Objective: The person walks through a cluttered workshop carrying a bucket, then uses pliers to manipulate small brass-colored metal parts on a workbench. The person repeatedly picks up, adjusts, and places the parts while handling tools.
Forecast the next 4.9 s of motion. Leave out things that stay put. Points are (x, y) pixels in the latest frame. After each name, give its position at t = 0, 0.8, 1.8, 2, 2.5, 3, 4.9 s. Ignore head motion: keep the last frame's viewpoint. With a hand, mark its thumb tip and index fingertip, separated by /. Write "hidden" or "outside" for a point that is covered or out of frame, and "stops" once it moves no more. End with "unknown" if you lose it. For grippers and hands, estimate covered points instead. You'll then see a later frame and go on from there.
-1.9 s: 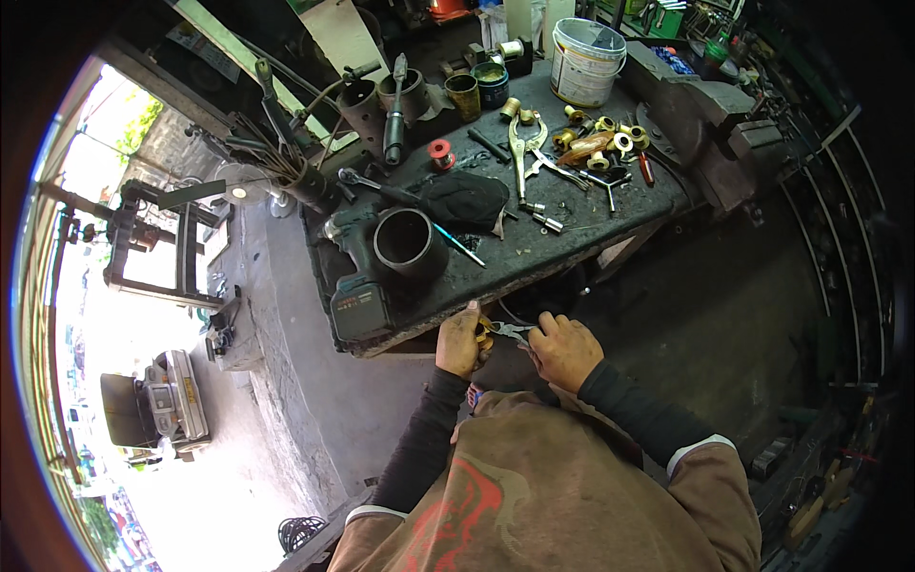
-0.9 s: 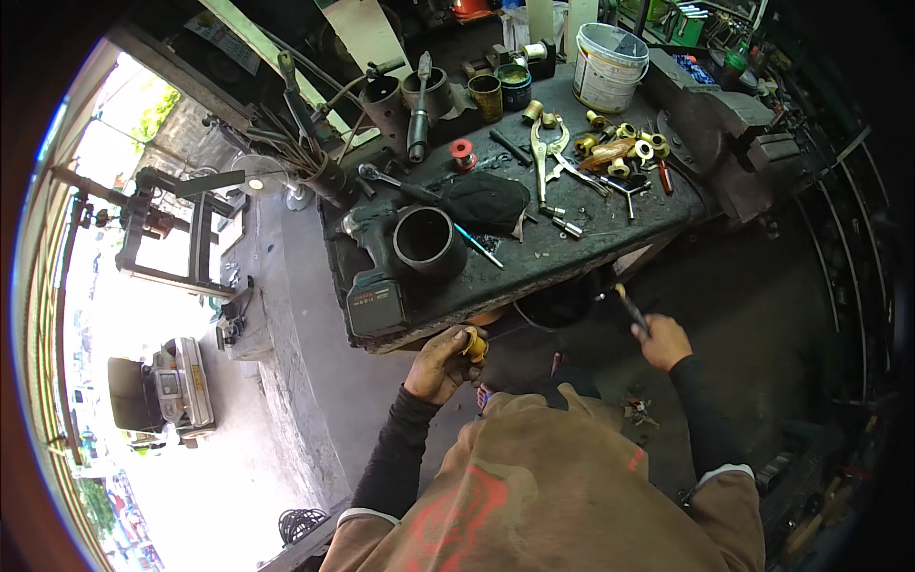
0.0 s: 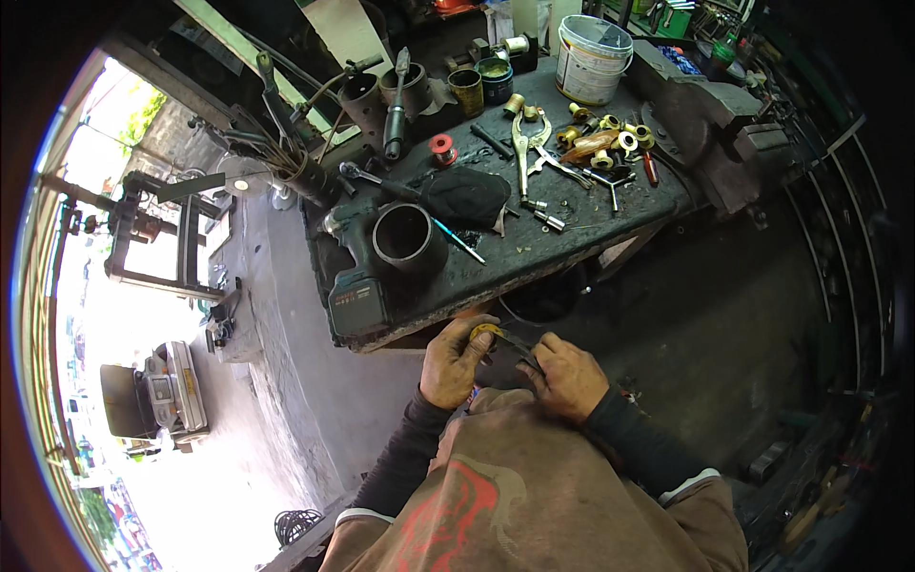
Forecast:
dark-handled pliers: (525, 352) (569, 351) (528, 348) (526, 344) (548, 357) (521, 349) (528, 368)
left hand: (488, 333)/(494, 320) (468, 347)/(480, 334) (483, 344)/(485, 318) (482, 329)/(491, 318) (452, 319)/(486, 315) (464, 316)/(495, 321) (490, 354)/(492, 328)
right hand: (528, 368)/(538, 362) (568, 369)/(569, 367) (517, 362)/(530, 369) (514, 358)/(521, 366) (538, 365)/(539, 361) (518, 362)/(531, 354) (515, 381)/(527, 399)

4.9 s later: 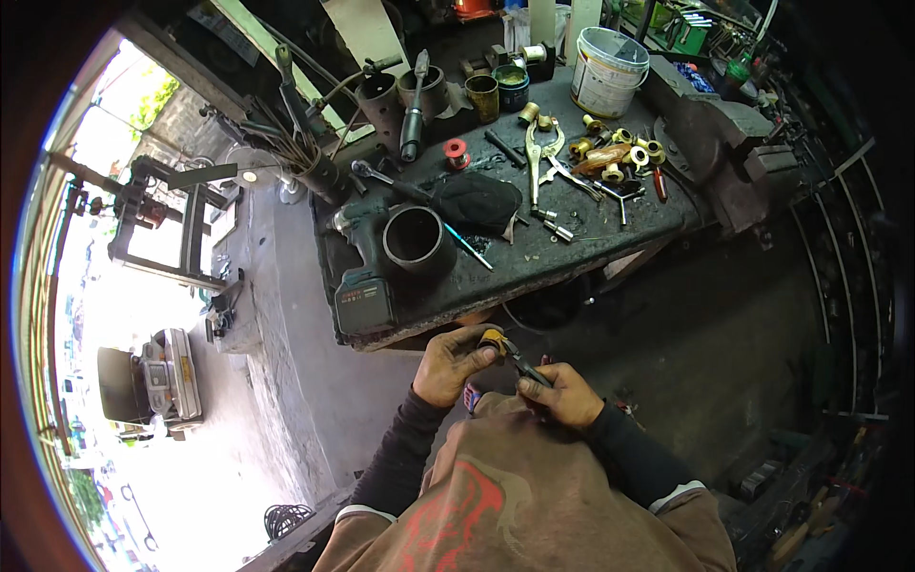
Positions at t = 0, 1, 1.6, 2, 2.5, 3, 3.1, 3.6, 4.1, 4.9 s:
dark-handled pliers: (530, 372) (526, 339) (518, 334) (521, 339) (516, 341) (525, 335) (525, 336) (534, 342) (531, 345) (524, 307)
small metal bushing with yellow sleeve: (492, 343) (477, 329) (479, 329) (480, 332) (481, 340) (485, 332) (486, 331) (496, 342) (458, 321) (485, 340)
left hand: (494, 355)/(497, 330) (476, 330)/(483, 308) (472, 336)/(472, 310) (470, 334)/(476, 312) (471, 348)/(477, 327) (481, 338)/(477, 328) (481, 337)/(477, 326) (493, 342)/(503, 337) (460, 315)/(461, 310) (481, 333)/(478, 317)
right hand: (517, 384)/(527, 402) (543, 378)/(542, 337) (534, 372)/(537, 333) (530, 366)/(544, 345) (520, 372)/(532, 356) (528, 364)/(539, 350) (528, 364)/(539, 355) (548, 365)/(555, 359) (531, 371)/(536, 353) (496, 351)/(501, 333)

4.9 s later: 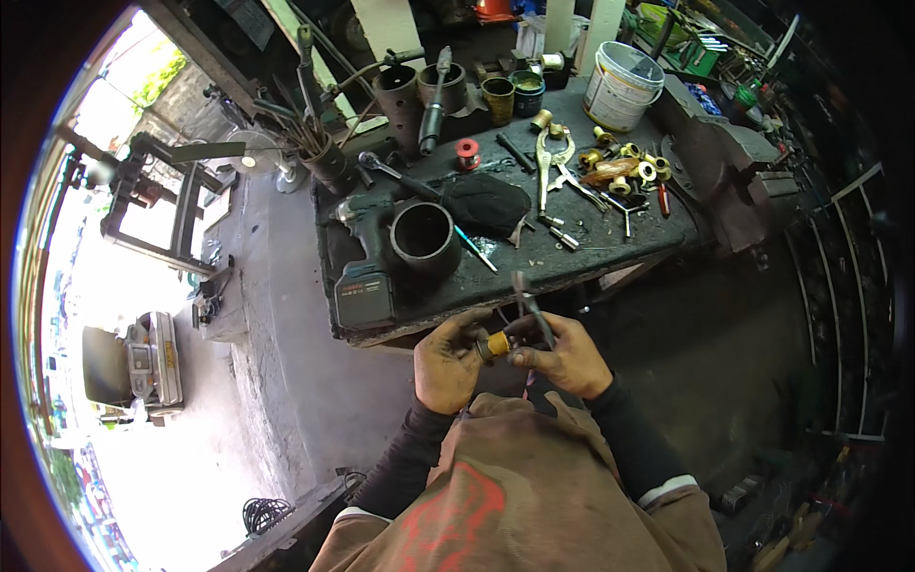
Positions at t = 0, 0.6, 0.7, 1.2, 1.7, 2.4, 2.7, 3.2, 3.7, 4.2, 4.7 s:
dark-handled pliers: (536, 315) (540, 335) (547, 335) (572, 333) (600, 338) (614, 348) (586, 316) (564, 308) (616, 286) (658, 268) (632, 322)
small metal bushing with yellow sleeve: (495, 346) (525, 373) (533, 372) (565, 362) (545, 339) (555, 344) (569, 355) (528, 342) (485, 330) (443, 317) (514, 338)
left hand: (491, 339)/(488, 322) (520, 370)/(511, 368) (524, 371)/(520, 366) (547, 364)/(548, 351) (547, 334)/(537, 329) (538, 345)/(547, 330) (546, 361)/(563, 339) (562, 358)/(565, 343) (547, 355)/(554, 344) (452, 313)/(451, 308) (515, 334)/(517, 317)
right hand: (507, 357)/(511, 339) (528, 372)/(527, 370) (537, 371)/(534, 368) (565, 376)/(550, 365) (600, 364)/(602, 357) (621, 371)/(618, 365) (595, 341)/(579, 352) (576, 347)/(541, 334) (562, 351)/(537, 309) (631, 301)/(628, 275) (628, 334)/(625, 327)

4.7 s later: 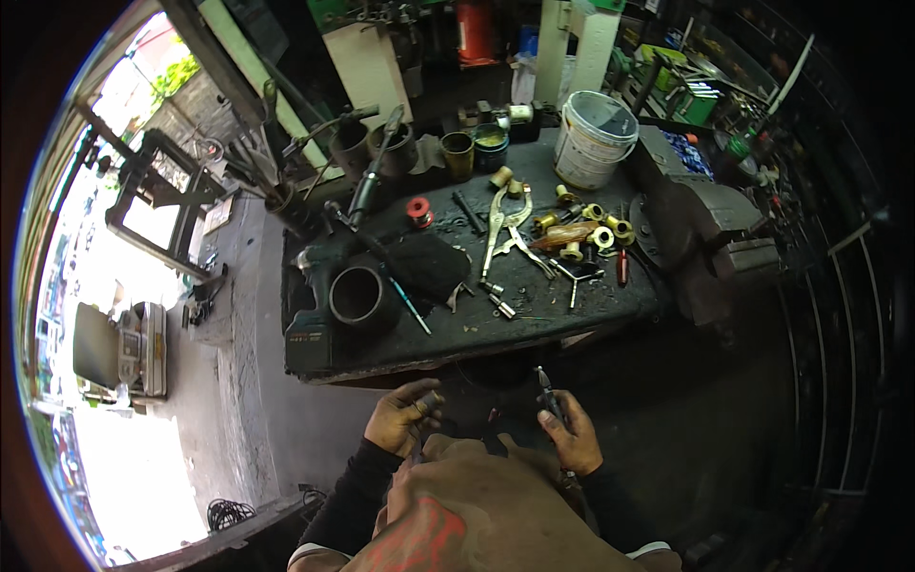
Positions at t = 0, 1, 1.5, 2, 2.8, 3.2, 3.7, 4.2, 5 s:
dark-handled pliers: (552, 400) (595, 402) (613, 463) (717, 449) (734, 506) (772, 486) (818, 399) (804, 394) (784, 391)
small metal bushing with yellow sleeve: (427, 403) (507, 279) hidden hidden hidden hidden hidden hidden hidden
brass-colored flanged fitting with two studs: (546, 223) (546, 223) (546, 227) (662, 260) (768, 349) (789, 364) (815, 383) (821, 347) (775, 388)
left hand: (428, 400)/(435, 383) (507, 274)/(518, 265) (550, 224)/(535, 214) (664, 283)/(653, 262) (773, 332)/(771, 341) (778, 264)/(784, 265) (813, 349)/(803, 358) (820, 335)/(818, 341) (777, 384)/(766, 363)
right hand: (543, 413)/(545, 404) (580, 402)/(590, 409) (602, 463)/(607, 462) (711, 444)/(705, 441) (733, 490)/(729, 495) (770, 477)/(763, 481) (817, 387)/(813, 391) (803, 402)/(801, 397) (791, 396)/(792, 385)

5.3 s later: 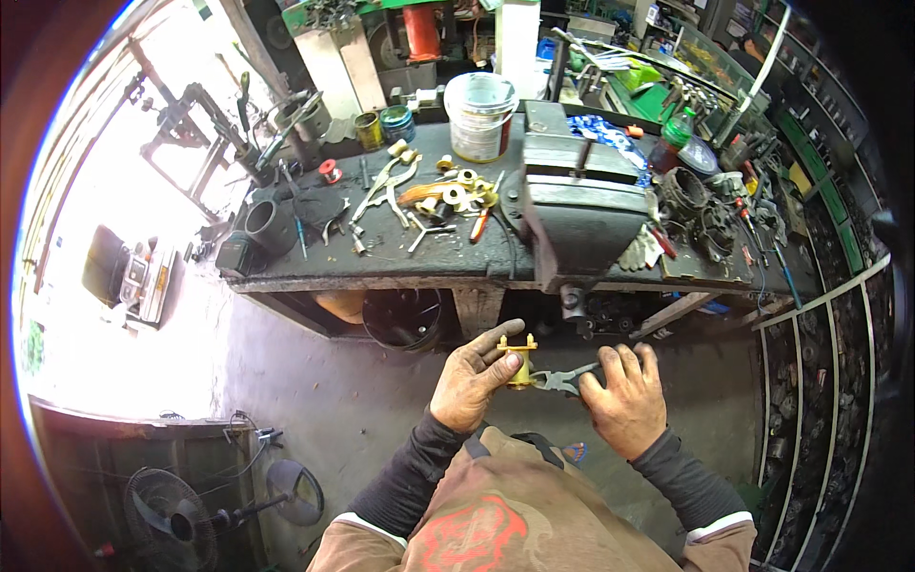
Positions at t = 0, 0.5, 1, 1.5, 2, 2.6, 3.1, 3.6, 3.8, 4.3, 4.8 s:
dark-handled pliers: (566, 379) (496, 365) (445, 332) (423, 306) (385, 309) (376, 268) (392, 255) (401, 264) (397, 256) stops
brass-colored flanged fitting with two studs: (518, 362) (445, 340) (401, 322) hidden hidden (353, 241) (375, 254) (389, 249) (385, 234) (376, 228) (373, 235)
left hand: (517, 355)/(522, 327) (444, 334)/(456, 351) (390, 310)/(405, 327) (406, 262)/(402, 282) (376, 250)/(368, 267) (356, 214)/(355, 229) (373, 219)/(377, 233) (385, 211)/(396, 235) (388, 209)/(390, 225) (382, 208)/(372, 216) (376, 210)/(380, 218)
right hand: (588, 392)/(595, 382) (500, 375)/(514, 355) (454, 341)/(458, 323) (426, 317)/(437, 309) (375, 322)/(391, 322) (366, 276)/(385, 281) (396, 276)/(403, 259) (406, 274)/(417, 266) (400, 261)/(415, 254) (375, 262)/(383, 285) (381, 262)/(398, 264)

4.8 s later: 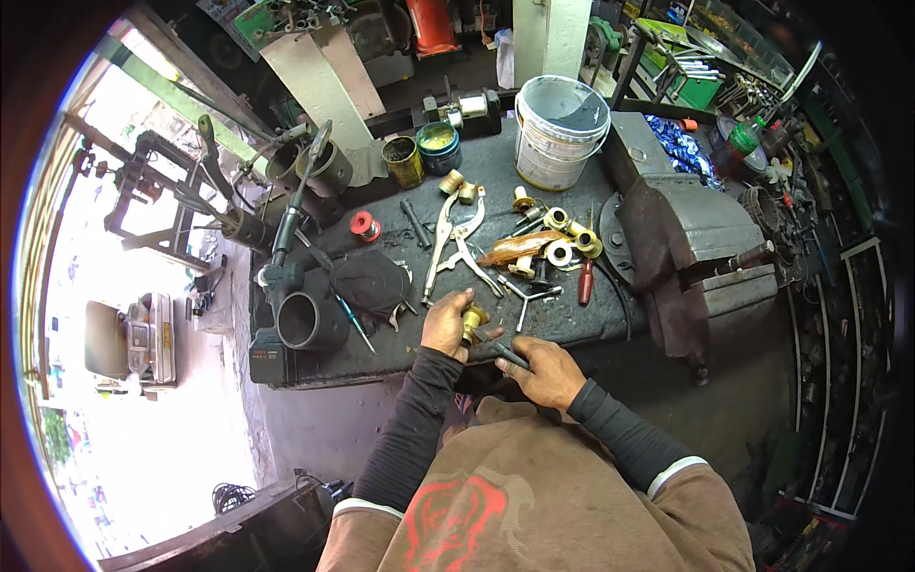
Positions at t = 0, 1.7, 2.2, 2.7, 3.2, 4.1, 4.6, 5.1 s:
dark-handled pliers: (512, 356) (515, 359) (498, 363) (524, 342) (532, 344) (517, 366) (527, 356) (602, 349)
brass-colored flanged fitting with two studs: (472, 323) hidden (484, 310) (483, 295) (479, 325) (495, 340) (492, 325) (519, 244)
left hand: (467, 289)/(472, 297) (493, 302)/(472, 319) (483, 276)/(474, 288) (463, 264)/(479, 265) (469, 288)/(479, 303) (500, 315)/(487, 318) (496, 300)/(486, 300) (520, 261)/(512, 235)
right hand: (501, 364)/(516, 357) (515, 373)/(529, 352) (477, 402)/(497, 390) (518, 358)/(524, 340) (538, 364)/(544, 345) (506, 378)/(516, 396) (523, 369)/(535, 378) (590, 350)/(602, 335)

